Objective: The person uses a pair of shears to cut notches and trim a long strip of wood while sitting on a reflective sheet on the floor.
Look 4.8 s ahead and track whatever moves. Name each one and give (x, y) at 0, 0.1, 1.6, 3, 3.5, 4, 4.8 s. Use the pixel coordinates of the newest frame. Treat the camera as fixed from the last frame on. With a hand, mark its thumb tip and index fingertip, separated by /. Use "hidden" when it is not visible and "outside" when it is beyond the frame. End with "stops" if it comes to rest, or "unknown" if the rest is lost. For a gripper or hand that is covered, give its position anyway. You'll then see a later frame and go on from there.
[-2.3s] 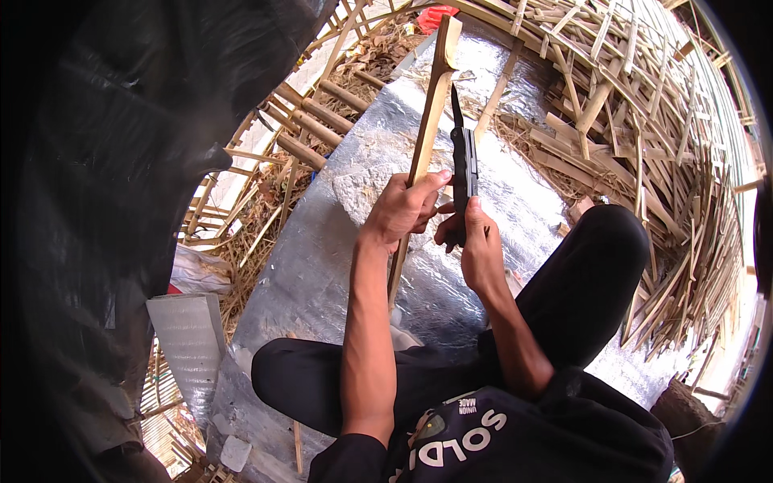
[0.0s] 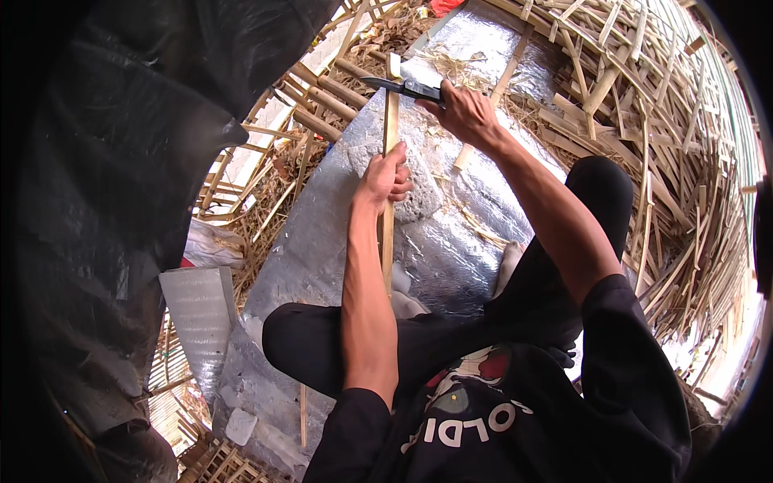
long bamboo strip: (390, 175) (391, 172) (370, 119) (369, 144) (371, 145) (373, 153) (377, 149)
black folding knife: (417, 91) (417, 87) (409, 65) (393, 95) (397, 91) (402, 77) (412, 70)
left hand: (404, 142)/(396, 165) (404, 141)/(395, 164) (362, 108)/(389, 140) (380, 127)/(384, 154) (394, 131)/(378, 162) (393, 135)/(378, 169) (398, 137)/(389, 158)
right hand: (418, 102)/(449, 101) (418, 101)/(448, 99) (420, 87)/(451, 69) (408, 113)/(431, 99) (409, 108)/(433, 91) (412, 91)/(432, 76) (416, 82)/(434, 63)

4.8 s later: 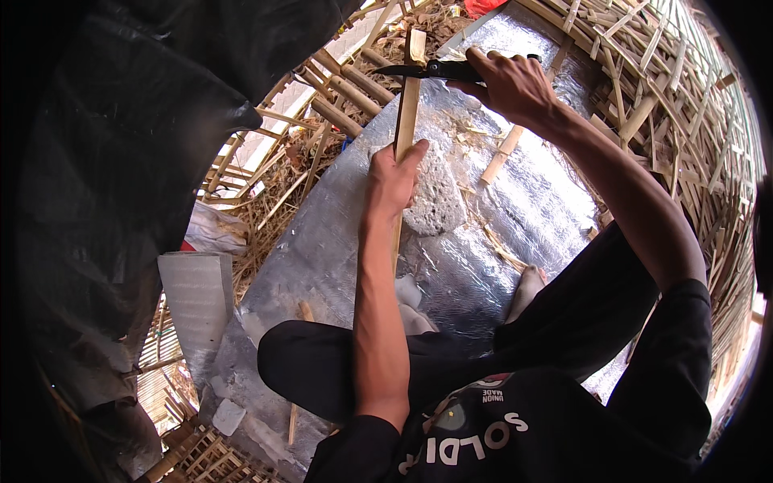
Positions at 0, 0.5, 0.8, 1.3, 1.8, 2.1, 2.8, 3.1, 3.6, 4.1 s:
long bamboo strip: (402, 155) (406, 147) (405, 157) (365, 155) (277, 149) (265, 153) (284, 167) (316, 219) (330, 191) (284, 116)
black folding knife: (449, 70) (430, 71) (431, 74) (469, 99) (488, 167) (427, 181) (418, 183) (400, 201) (416, 198) (440, 173)
left hand: (427, 143)/(414, 166) (416, 126)/(417, 161) (419, 134)/(418, 164) (384, 146)/(366, 145) (351, 161)/(344, 157) (340, 169)/(343, 167) (348, 91)/(280, 31) (154, 284)/(161, 314) (250, 215)/(268, 200) (202, 61)/(222, 100)
right hand: (453, 84)/(474, 66) (431, 92)/(466, 110) (436, 91)/(472, 97) (462, 140)/(468, 136) (491, 172)/(483, 181) (428, 225)/(434, 180) (431, 220)/(437, 193) (409, 235)/(417, 217) (424, 230)/(433, 216) (449, 196)/(450, 213)

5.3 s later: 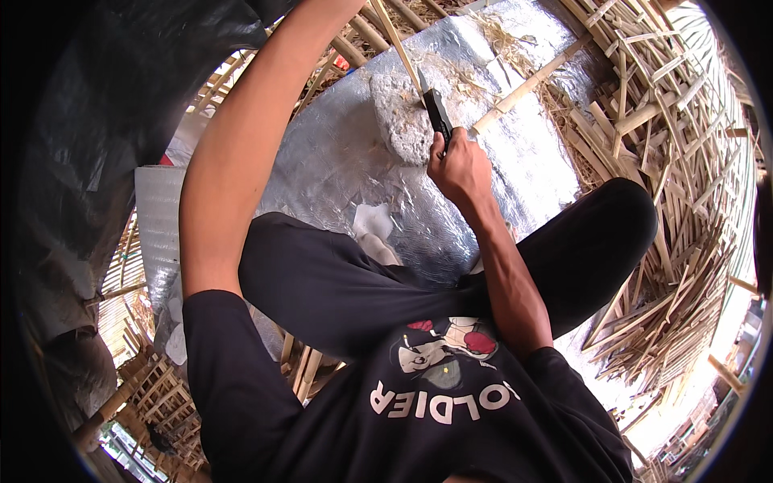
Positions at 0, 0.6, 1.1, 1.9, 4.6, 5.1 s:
long bamboo strip: (377, 6) (382, 26) (396, 33) (397, 39) hidden (388, 42)
black folding knife: (436, 111) (439, 96) (433, 117) (433, 117) (426, 118) (422, 120)
right hand: (440, 135)/(455, 150) (445, 121)/(436, 135) (433, 136)/(438, 155) (432, 141)/(439, 157) (417, 140)/(422, 158) (421, 141)/(427, 157)

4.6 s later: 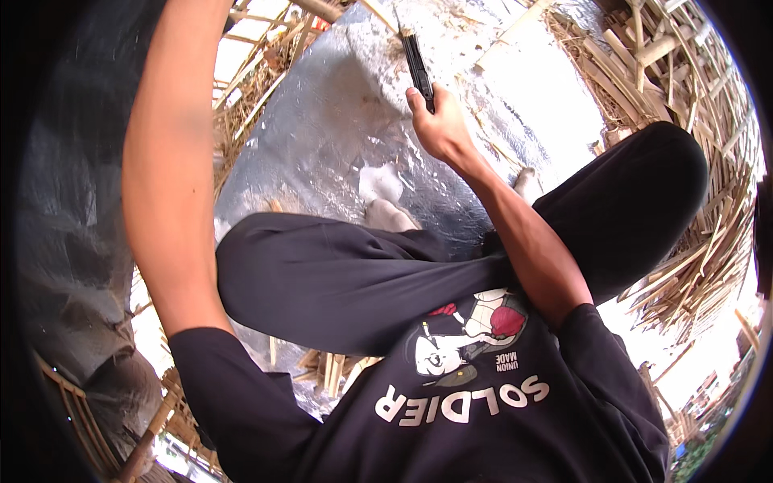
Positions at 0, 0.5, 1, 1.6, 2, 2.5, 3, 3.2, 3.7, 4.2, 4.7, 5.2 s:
black folding knife: (415, 63) (411, 66) (442, 53) (431, 74) (426, 63) (446, 41) (432, 64) (438, 66) (440, 60) outside (423, 61) outside
right hand: (410, 90)/(420, 109) (414, 90)/(426, 107) (444, 83)/(465, 90) (424, 98)/(435, 115) (423, 91)/(429, 102) (444, 66)/(458, 79) (446, 78)/(436, 100) (470, 81)/(452, 120) (469, 71)/(439, 85) (523, 40)/(471, 64) (433, 76)/(449, 104) (538, 13)/(501, 58)

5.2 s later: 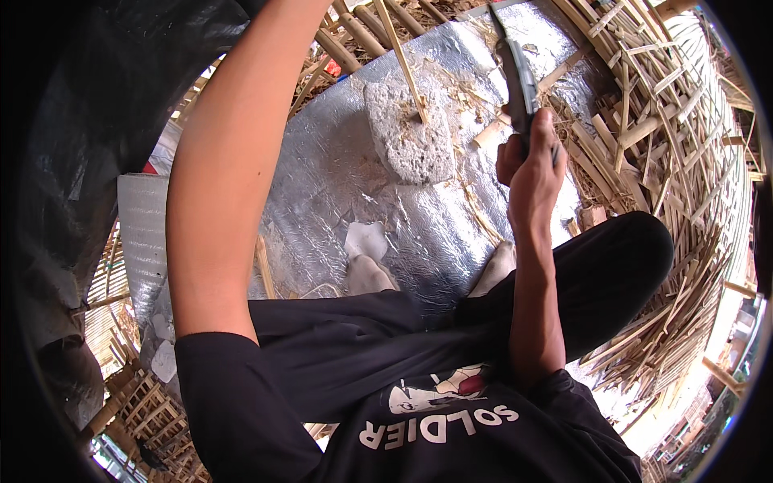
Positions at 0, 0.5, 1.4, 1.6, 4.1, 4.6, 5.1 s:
long bamboo strip: (379, 5) (378, 10) (390, 25) (393, 29) hidden (316, 31) (318, 35)
black folding knife: (521, 87) (450, 118) (514, 98) (436, 129) (486, 119) (410, 139) (402, 130)
right hand: (550, 109)/(510, 143) (472, 136)/(451, 172) (477, 146)/(458, 160) (442, 150)/(433, 178) (456, 147)/(465, 158) (404, 173)/(422, 180) (402, 168)/(417, 181)

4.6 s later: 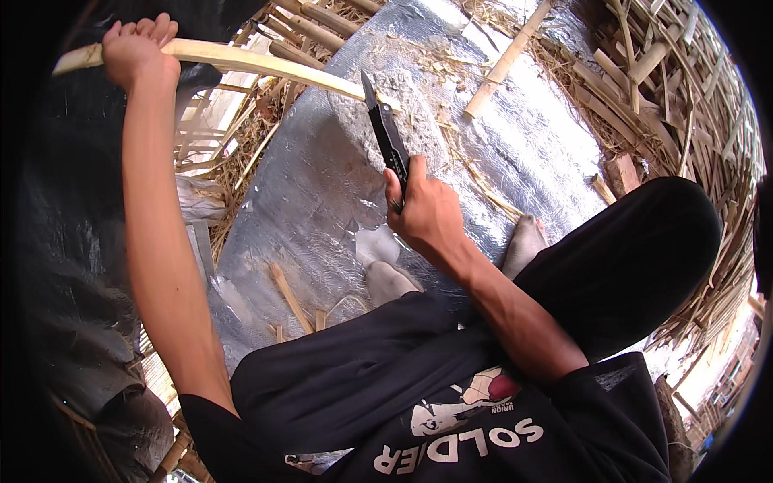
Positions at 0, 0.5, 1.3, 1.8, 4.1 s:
long bamboo strip: (248, 60) (252, 62) (248, 41) (267, 29) (305, 54)
black folding knife: (388, 136) (373, 131) (399, 126) (403, 130) (399, 124)
left hand: (123, 20)/(126, 44) (126, 30)/(132, 54) outside/(135, 27) unknown
right hand: (390, 176)/(413, 177) (383, 174)/(406, 182) (400, 155)/(421, 172) (415, 156)/(421, 177) (412, 149)/(422, 180)

